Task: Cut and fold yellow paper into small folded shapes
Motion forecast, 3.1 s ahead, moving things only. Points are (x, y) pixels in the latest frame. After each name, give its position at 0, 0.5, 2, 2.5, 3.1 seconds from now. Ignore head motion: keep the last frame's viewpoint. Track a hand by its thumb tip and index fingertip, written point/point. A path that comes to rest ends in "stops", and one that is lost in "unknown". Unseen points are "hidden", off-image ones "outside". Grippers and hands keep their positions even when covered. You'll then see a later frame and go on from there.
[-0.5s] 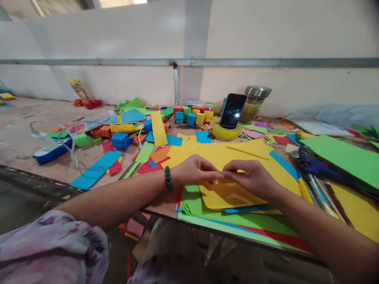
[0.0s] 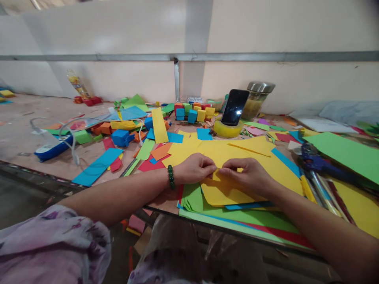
narrow yellow paper strip: (219, 170) (217, 170) (232, 183) (228, 177) (238, 183)
left hand: (216, 169)/(213, 177) (218, 174)/(210, 178) (211, 192)/(221, 185) (226, 204)/(229, 177) (227, 194)/(224, 176)

